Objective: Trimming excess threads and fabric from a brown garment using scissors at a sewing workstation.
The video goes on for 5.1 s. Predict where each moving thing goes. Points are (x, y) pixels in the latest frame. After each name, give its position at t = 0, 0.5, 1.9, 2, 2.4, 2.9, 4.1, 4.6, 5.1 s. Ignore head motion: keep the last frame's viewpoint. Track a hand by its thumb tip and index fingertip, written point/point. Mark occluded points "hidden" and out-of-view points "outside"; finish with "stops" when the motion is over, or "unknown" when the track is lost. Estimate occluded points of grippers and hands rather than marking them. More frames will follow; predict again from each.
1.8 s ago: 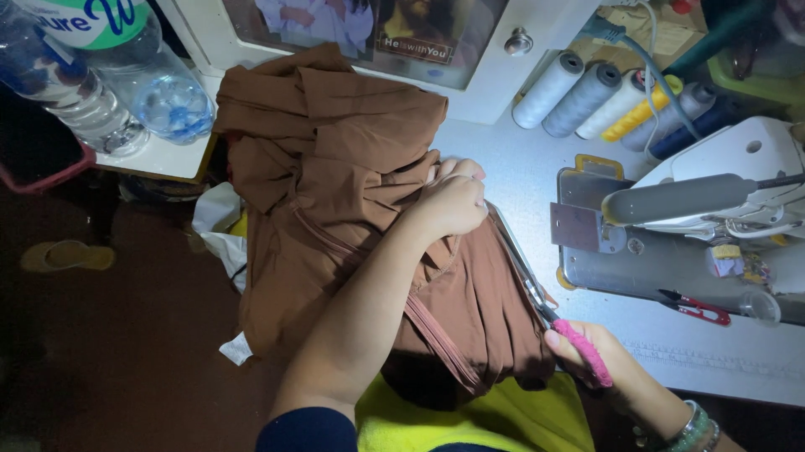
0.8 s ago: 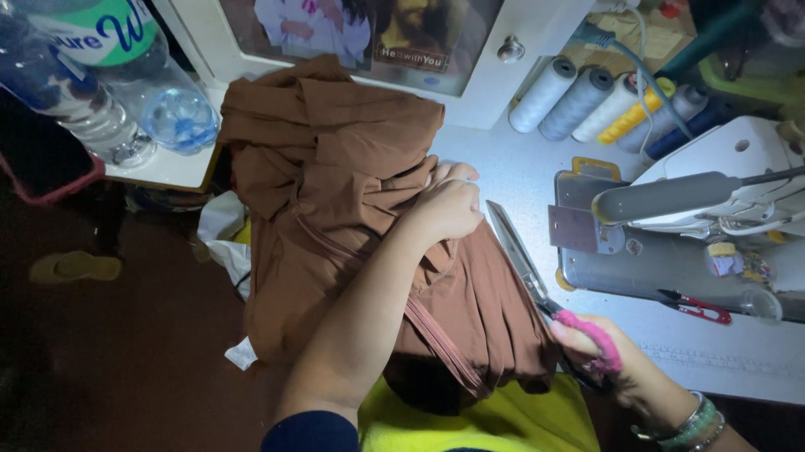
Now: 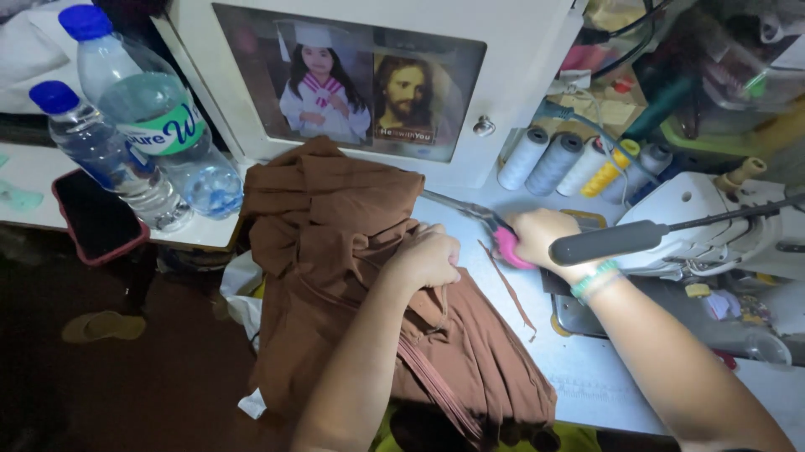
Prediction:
brown garment: (365, 289) (367, 280) (392, 256) (386, 258) (379, 266) (381, 286) (424, 382) outside outside
large scissors with pink handle: (484, 218) (457, 197) stops
left hand: (455, 277)/(452, 270) (456, 274)/(454, 265) (467, 259)/(461, 258) (469, 255)/(460, 254) (472, 252)/(463, 250) (486, 251)/(480, 248) outside unknown
right hand: (517, 243)/(515, 244) (500, 250)/(490, 235) outside outside outside outside/(804, 366) (547, 407)/(540, 406) outside unknown

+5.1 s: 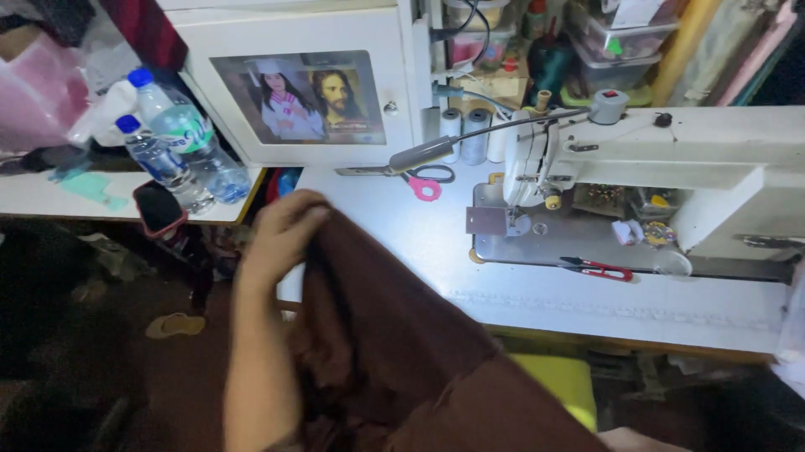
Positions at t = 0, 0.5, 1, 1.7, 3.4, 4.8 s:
brown garment: (402, 358) (475, 327) (457, 335) (437, 273) (425, 266) (426, 266)
left hand: (323, 219)/(330, 214) (473, 224)/(465, 228) (478, 251)/(471, 234) (448, 192)/(443, 189) (494, 239)/(500, 224) (498, 248)/(499, 225)

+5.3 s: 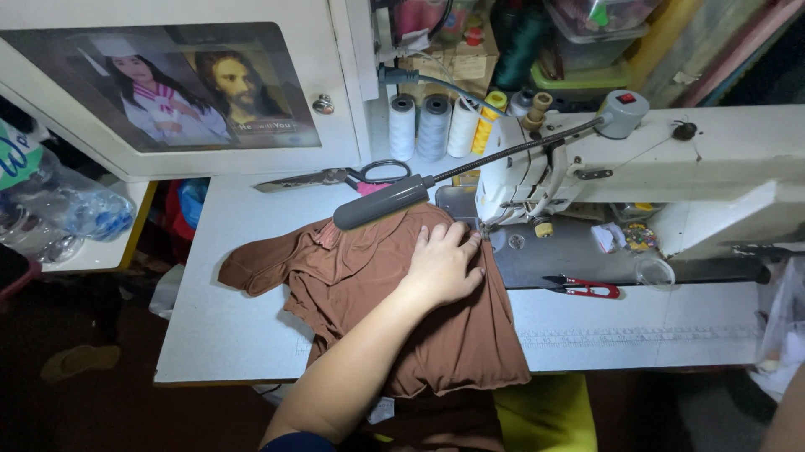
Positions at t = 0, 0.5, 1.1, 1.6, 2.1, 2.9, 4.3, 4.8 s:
left hand: (479, 274)/(475, 240) (483, 279)/(476, 247) (480, 297)/(476, 249) (478, 292)/(482, 251) (481, 292)/(481, 253) stops

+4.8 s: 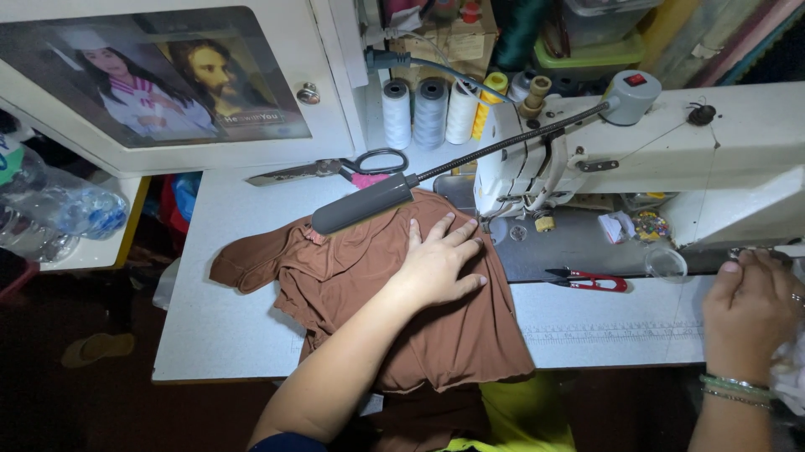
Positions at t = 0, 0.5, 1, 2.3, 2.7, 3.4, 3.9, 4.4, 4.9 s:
left hand: (484, 281)/(480, 246) (484, 285)/(477, 253) (484, 282)/(480, 243) (495, 269)/(476, 224) (491, 279)/(477, 236) (487, 285)/(476, 249) (493, 282)/(478, 230) (496, 272)/(475, 218) (494, 261)/(472, 207)
right hand: (740, 266)/(744, 255) (742, 266)/(767, 244) (733, 265)/(775, 239) (740, 267)/(750, 254) (743, 267)/(745, 257) (742, 267)/(757, 251) (733, 267)/(776, 240) stops

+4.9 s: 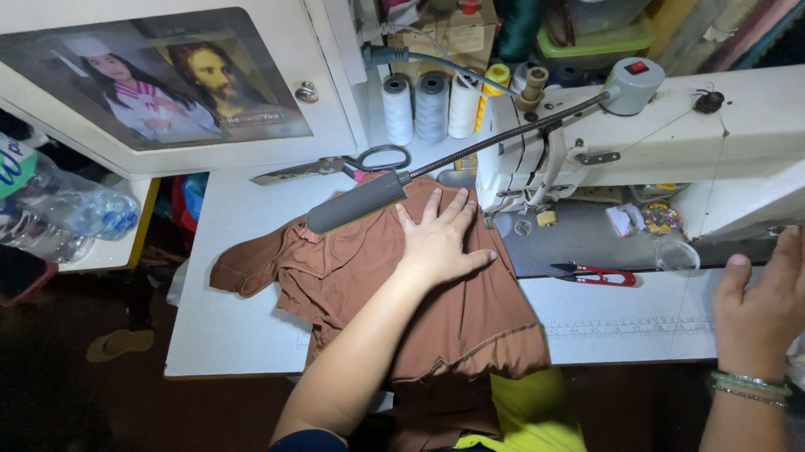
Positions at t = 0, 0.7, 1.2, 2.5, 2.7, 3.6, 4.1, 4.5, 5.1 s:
brown garment: (396, 286) (399, 285) (401, 287) (409, 281) (409, 282) (413, 282) (412, 282) (412, 280) (412, 290)
left hand: (495, 255)/(473, 201) (486, 263)/(478, 208) (489, 258)/(474, 200) (486, 247)/(467, 189) (482, 244)/(464, 186) (473, 231)/(454, 174) (473, 234)/(454, 176) (469, 224)/(448, 172) (455, 209)/(439, 169)
right hand: (747, 260)/(794, 230) (758, 259)/(761, 246) (751, 260)/(791, 234) (754, 256)/(788, 231) (752, 258)/(791, 231) (759, 259)/(759, 250) (757, 258)/(791, 231) (755, 258)/(791, 231) (757, 274)/(779, 255)

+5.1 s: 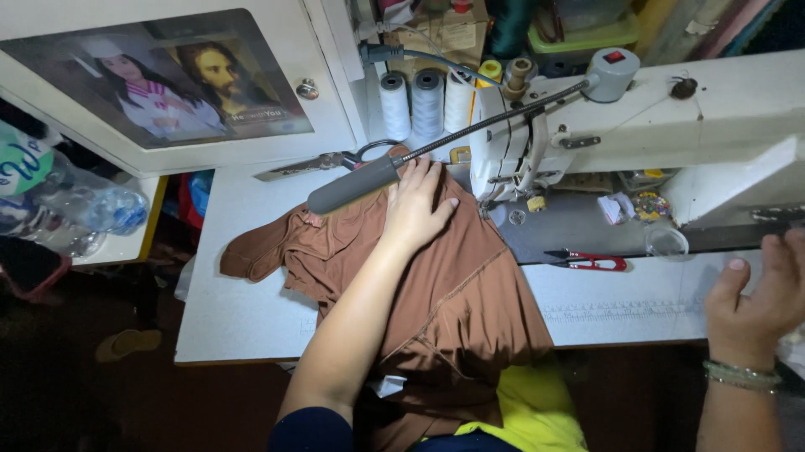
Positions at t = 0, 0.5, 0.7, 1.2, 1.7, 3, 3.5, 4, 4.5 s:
brown garment: (413, 279) (407, 290) (406, 298) (369, 285) (362, 273) (362, 266) stops
left hand: (454, 200)/(438, 162) (362, 319)/(343, 315) (311, 279)/(309, 282) (234, 148)/(231, 145) (479, 253)/(466, 247) (473, 273)/(468, 245) stops
right hand: (743, 258)/(764, 240) (537, 335)/(543, 334) (530, 333)/(530, 336) (472, 427)/(454, 403) (536, 378)/(518, 351) (739, 245)/(796, 214) (740, 246)/(795, 215) (742, 245)/(794, 214) (760, 245)/(764, 230)

